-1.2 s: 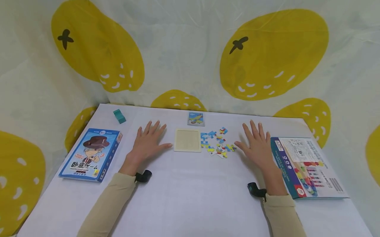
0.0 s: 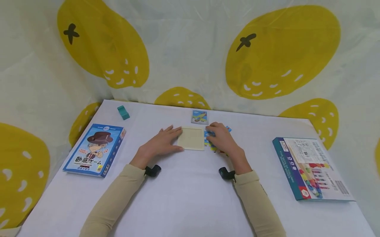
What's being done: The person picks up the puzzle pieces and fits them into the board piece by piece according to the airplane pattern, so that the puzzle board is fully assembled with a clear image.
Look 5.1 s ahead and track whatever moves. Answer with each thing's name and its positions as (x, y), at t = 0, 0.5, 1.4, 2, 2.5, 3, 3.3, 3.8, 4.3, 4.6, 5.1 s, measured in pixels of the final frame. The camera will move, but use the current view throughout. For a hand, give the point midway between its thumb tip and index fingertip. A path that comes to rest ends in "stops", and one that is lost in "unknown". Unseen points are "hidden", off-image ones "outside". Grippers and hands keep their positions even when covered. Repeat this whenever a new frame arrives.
blue corner puzzle piece with cloud: (208, 134) (208, 133) (194, 136) (189, 134) (185, 132) stops
right hand: (210, 133) (210, 134) (199, 133) (196, 132) (193, 131) (192, 130) (193, 130) (203, 129) (220, 132) stops

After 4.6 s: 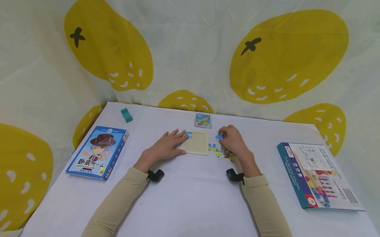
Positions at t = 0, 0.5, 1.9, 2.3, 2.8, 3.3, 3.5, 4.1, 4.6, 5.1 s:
blue sky edge puzzle piece: (220, 136) (220, 135) (201, 136) (196, 134) (193, 134) (192, 134) (193, 134) (197, 135) stops
right hand: (223, 137) (224, 136) (207, 135) (203, 133) (200, 132) (201, 133) (201, 134) (206, 135) (228, 131) (237, 134)

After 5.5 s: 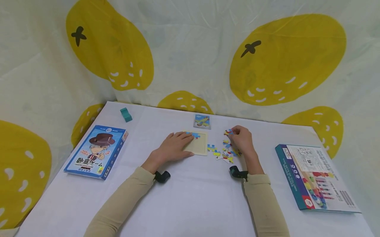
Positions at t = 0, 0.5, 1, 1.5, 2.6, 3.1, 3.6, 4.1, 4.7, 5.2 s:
corner puzzle piece with red airplane tail: (229, 132) (216, 131) (205, 136) stops
left hand: (197, 145) (197, 145) (197, 145) (196, 146) (195, 145) (190, 144) stops
right hand: (234, 133) (222, 129) (210, 134) (206, 133) (210, 138) (212, 137) (218, 149) (218, 150) (217, 150) (214, 143)

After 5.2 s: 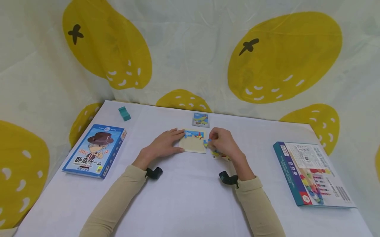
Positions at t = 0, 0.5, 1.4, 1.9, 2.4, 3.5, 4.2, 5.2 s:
blue edge puzzle piece with yellow stripe: (207, 144) (190, 141) (186, 139) stops
right hand: (213, 141) (198, 141) (193, 139) (194, 139) (196, 139) (227, 138) (231, 143) (237, 150)

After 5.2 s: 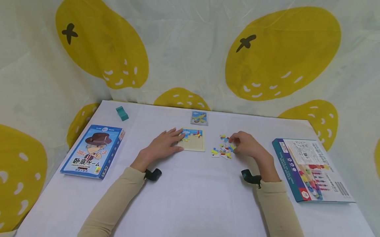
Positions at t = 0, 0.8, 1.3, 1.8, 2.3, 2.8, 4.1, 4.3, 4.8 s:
puzzle piece with yellow airplane body: (232, 146) (224, 138) (205, 136) (196, 139) (192, 139) stops
right hand: (236, 147) (229, 138) (212, 134) (200, 136) (196, 136) (197, 136) (222, 133) (228, 137) (229, 137)

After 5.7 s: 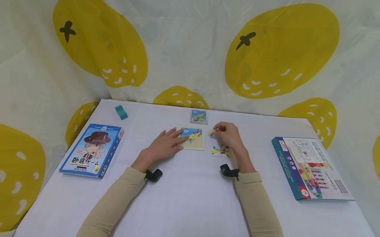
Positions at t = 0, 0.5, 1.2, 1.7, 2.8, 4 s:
puzzle piece with yellow airplane wing: (212, 132) (200, 135) (197, 136) stops
right hand: (218, 131) (207, 133) (202, 135) (203, 135) (217, 134) (230, 148)

